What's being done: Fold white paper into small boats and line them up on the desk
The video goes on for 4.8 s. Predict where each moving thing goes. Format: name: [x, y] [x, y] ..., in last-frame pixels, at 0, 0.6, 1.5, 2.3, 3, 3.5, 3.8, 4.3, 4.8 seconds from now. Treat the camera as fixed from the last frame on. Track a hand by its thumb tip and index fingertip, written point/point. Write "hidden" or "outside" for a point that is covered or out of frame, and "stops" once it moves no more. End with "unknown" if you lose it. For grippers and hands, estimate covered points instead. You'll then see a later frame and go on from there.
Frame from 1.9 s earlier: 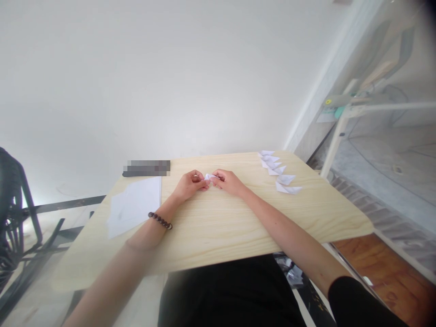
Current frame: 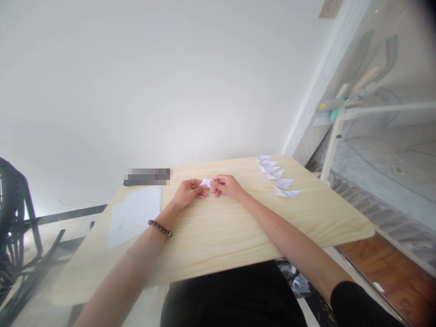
left hand: [207, 187]/[207, 186] [208, 188]/[208, 187] [207, 188]/[209, 188] [209, 192]/[210, 192] [210, 190]/[210, 197] [208, 190]/[208, 199] [209, 189]/[210, 196] [210, 190]/[210, 195] [209, 188]/[209, 192]
right hand: [211, 184]/[211, 186] [211, 186]/[214, 190] [215, 180]/[218, 189] [212, 191]/[214, 193] [212, 190]/[217, 197] [213, 184]/[214, 194] stops

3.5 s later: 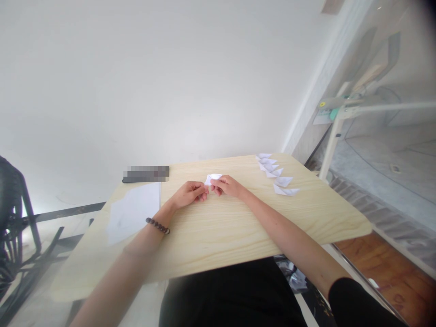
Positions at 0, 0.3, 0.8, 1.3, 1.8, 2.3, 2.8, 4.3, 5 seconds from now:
partly folded white paper boat: [213, 179] [212, 179] [210, 182] [206, 181] [207, 181] [205, 186] [204, 190] [206, 183] [206, 182]
left hand: [208, 187]/[207, 196] [209, 187]/[209, 194] [209, 187]/[209, 192] [208, 186]/[208, 190] [206, 185]/[206, 190] [208, 186]/[211, 188] [206, 185]/[210, 191] [206, 187]/[208, 188] [204, 186]/[207, 186]

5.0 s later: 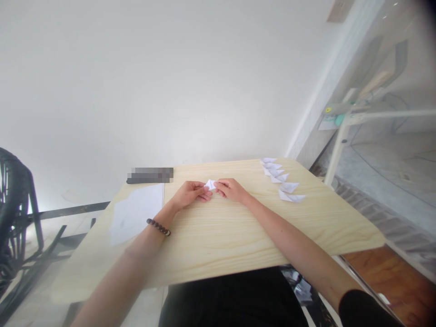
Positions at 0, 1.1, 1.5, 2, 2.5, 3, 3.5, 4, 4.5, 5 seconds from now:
right hand: [216, 185]/[220, 194] [215, 188]/[220, 196] [214, 191]/[216, 199] [214, 186]/[217, 193] [214, 190]/[213, 191] [215, 188]/[218, 192] [212, 189]/[215, 193] [216, 185]/[217, 188] [216, 186]/[215, 187] [213, 186]/[213, 186]

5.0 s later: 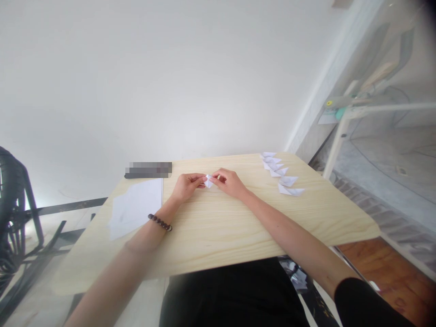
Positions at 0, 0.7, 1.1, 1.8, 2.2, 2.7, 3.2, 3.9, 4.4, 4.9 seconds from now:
left hand: [208, 179]/[210, 178] [206, 176]/[208, 177] [207, 178]/[207, 179] [209, 179]/[211, 179] [209, 180]/[210, 180] [211, 186]/[211, 186] [212, 185]/[212, 185] [209, 180]/[211, 185] [211, 182]/[212, 184] [213, 186]/[212, 183]

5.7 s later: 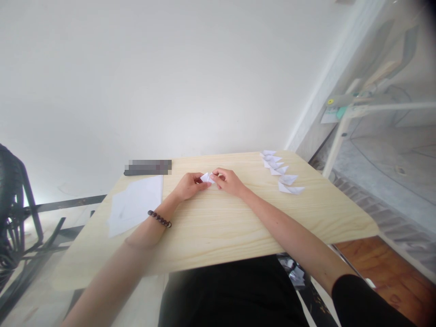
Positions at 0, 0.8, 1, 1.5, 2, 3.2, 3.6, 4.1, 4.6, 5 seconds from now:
left hand: [210, 185]/[209, 184] [211, 185]/[210, 183] [210, 182]/[208, 178] [208, 181]/[208, 180] [208, 181]/[208, 179] [208, 182]/[208, 182] [207, 176]/[207, 178] stops

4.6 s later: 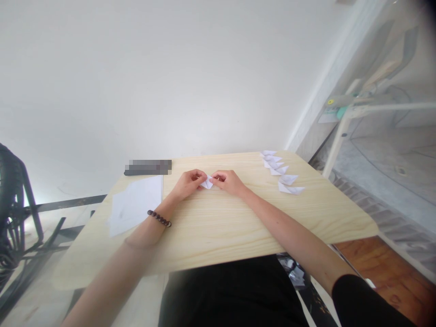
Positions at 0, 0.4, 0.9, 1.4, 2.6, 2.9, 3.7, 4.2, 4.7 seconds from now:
right hand: [212, 181]/[211, 183] [212, 181]/[211, 183] [212, 181]/[211, 183] [212, 178]/[211, 180] [213, 179]/[210, 173] [211, 182]/[210, 177] [210, 185]/[211, 187] [210, 185]/[211, 189] [211, 187]/[215, 191]

